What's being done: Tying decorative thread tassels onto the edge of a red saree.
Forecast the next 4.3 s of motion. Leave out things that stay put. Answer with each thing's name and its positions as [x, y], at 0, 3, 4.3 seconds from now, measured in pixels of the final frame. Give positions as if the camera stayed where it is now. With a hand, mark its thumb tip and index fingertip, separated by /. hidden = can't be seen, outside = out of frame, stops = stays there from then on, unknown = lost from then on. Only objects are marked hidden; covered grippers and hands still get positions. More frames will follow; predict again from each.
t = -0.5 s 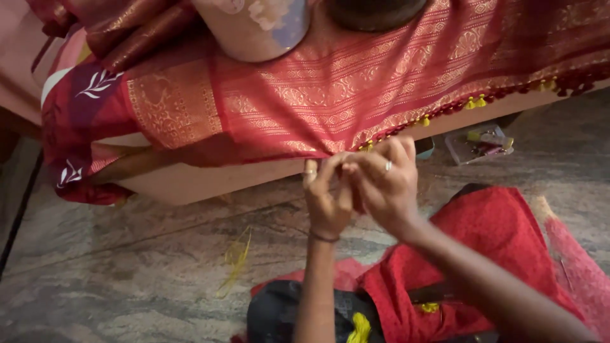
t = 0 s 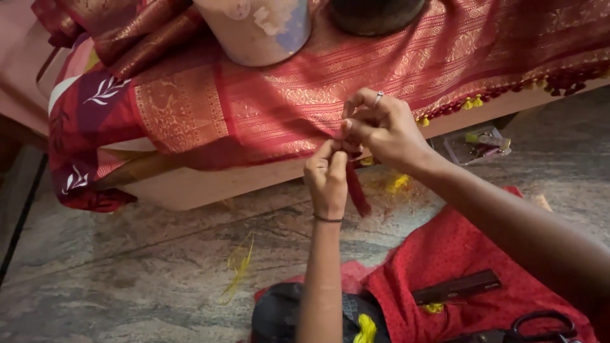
dark red thread bundle: [356, 186] [393, 205] [336, 172]
left hand: [341, 149]/[354, 146] [340, 165]/[330, 163] [333, 164]/[340, 168]
right hand: [346, 124]/[347, 120] [535, 230]/[531, 242] [338, 178]/[342, 178]

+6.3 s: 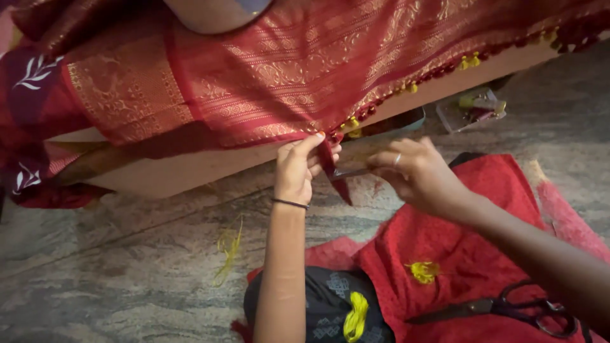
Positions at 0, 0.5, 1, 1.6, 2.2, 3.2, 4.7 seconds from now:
dark red thread bundle: [334, 173] [329, 166] [333, 176] [335, 199] [324, 158] hidden [325, 177]
dark brown comb: [367, 171] [389, 163] [384, 166] [418, 264] stops
left hand: [315, 137]/[325, 138] [320, 143]/[328, 144] [322, 145]/[328, 146] [327, 165]/[339, 166] [315, 157]/[325, 159] [320, 161]/[320, 160] [318, 160]/[319, 159]
right hand: [383, 170]/[367, 157] [365, 153]/[357, 154] [365, 156]/[357, 156] [359, 214]/[351, 207] [325, 167]/[316, 172] [255, 46]/[253, 40] [340, 84]/[338, 82]

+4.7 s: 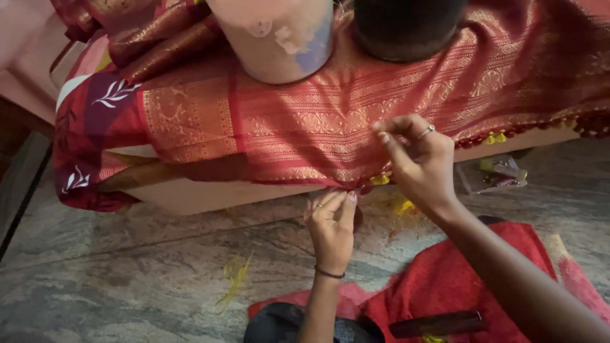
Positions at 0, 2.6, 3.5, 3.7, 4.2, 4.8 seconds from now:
dark red thread bundle: [357, 214] [365, 212] [363, 207] [361, 210] [347, 214] [343, 213]
left hand: [353, 197]/[353, 195] [351, 188]/[353, 187] [353, 188]/[353, 185] [353, 187]/[355, 188] [338, 192]/[345, 196] [330, 194]/[330, 190]
right hand: [390, 132]/[389, 130] outside outside [408, 230]/[405, 229] [353, 189]/[351, 182] [305, 182]/[311, 175]

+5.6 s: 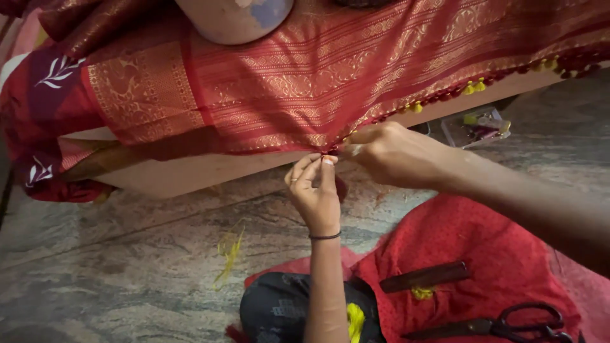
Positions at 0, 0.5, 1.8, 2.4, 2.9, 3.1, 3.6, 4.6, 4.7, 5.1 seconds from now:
dark red thread bundle: [339, 184] [339, 180] [346, 180] [331, 172] [332, 176] [328, 173] [325, 179] [326, 182] [323, 174] [323, 174]
thin gold thread: hidden hidden [330, 153] [321, 146] [312, 142] [315, 148] [310, 146] [317, 156] [319, 155] [322, 155]
left hand: [328, 162]/[333, 159] [326, 161]/[323, 156] [326, 158]/[333, 157] [321, 150]/[323, 154] [317, 151]/[316, 155] [320, 156]/[310, 156] [299, 146]/[299, 144] [310, 156]/[312, 156] [310, 154]/[314, 155] [307, 149]/[307, 156]
right hand: [359, 162]/[347, 155] [331, 162]/[320, 157] [340, 157]/[337, 152] [349, 147]/[343, 136] [329, 146]/[324, 147] [325, 141]/[322, 146] [322, 153]/[322, 154] [327, 160]/[327, 154] [331, 158]/[332, 154] [333, 159]/[335, 160]

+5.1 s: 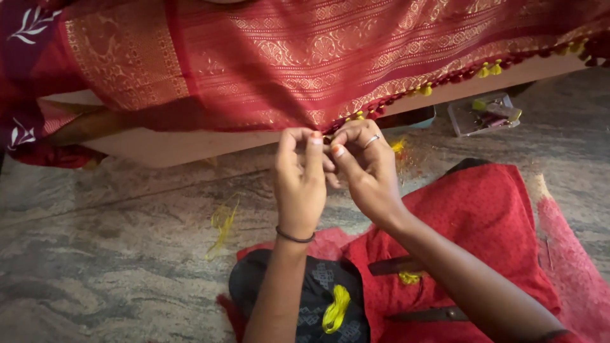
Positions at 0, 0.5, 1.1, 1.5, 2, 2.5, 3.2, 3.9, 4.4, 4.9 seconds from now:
large black-handled scissors: [453, 313] [453, 313] [453, 313] [453, 313] [453, 313] [453, 313] [453, 313] [491, 292] [428, 210] [427, 208]
thin gold thread: [326, 138] [317, 137] [305, 124] [307, 125] [308, 126] [330, 125] [316, 128] [320, 134] stops
left hand: [310, 131]/[310, 139] [312, 141]/[310, 135] [299, 124]/[294, 122] [299, 124]/[299, 121] [284, 120]/[296, 119] [315, 124]/[319, 140] [319, 132]/[317, 119] [314, 144]/[315, 141] stops
right hand: [337, 144]/[340, 144] [327, 136]/[326, 123] [316, 124]/[319, 119] [313, 133]/[311, 121] [335, 121]/[336, 117] [333, 117]/[333, 117] [398, 263]/[395, 260] [511, 318]/[477, 293] [440, 245]/[449, 244] [431, 238]/[448, 241]

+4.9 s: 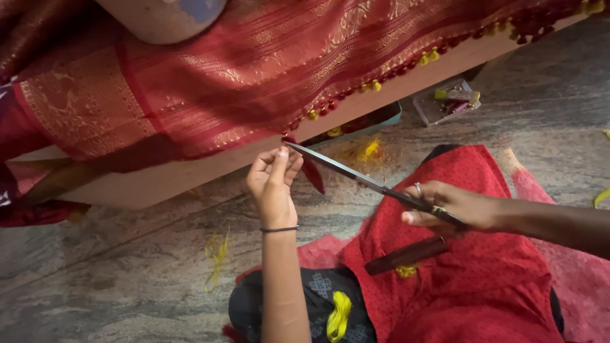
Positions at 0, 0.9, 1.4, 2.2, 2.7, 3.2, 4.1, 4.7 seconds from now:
dark red thread bundle: [310, 170] [300, 195] [289, 177] [297, 181] [297, 192] [301, 188] [339, 165] [437, 191]
large black-handled scissors: [389, 191] [392, 139] [366, 140] [372, 144] [372, 147] [375, 145] [472, 276] hidden
left hand: [280, 151]/[281, 152] [284, 151]/[297, 149] [285, 157]/[300, 158] [287, 157]/[302, 157] [285, 158]/[299, 158] [287, 155]/[299, 152] [304, 148]/[311, 143] [302, 146]/[282, 146]
right hand: [407, 219]/[425, 218] [426, 179]/[415, 135] [403, 174]/[402, 143] [411, 177]/[412, 144] [404, 176]/[413, 149] [402, 178]/[422, 156] [368, 192]/[361, 167] [491, 201]/[482, 199]

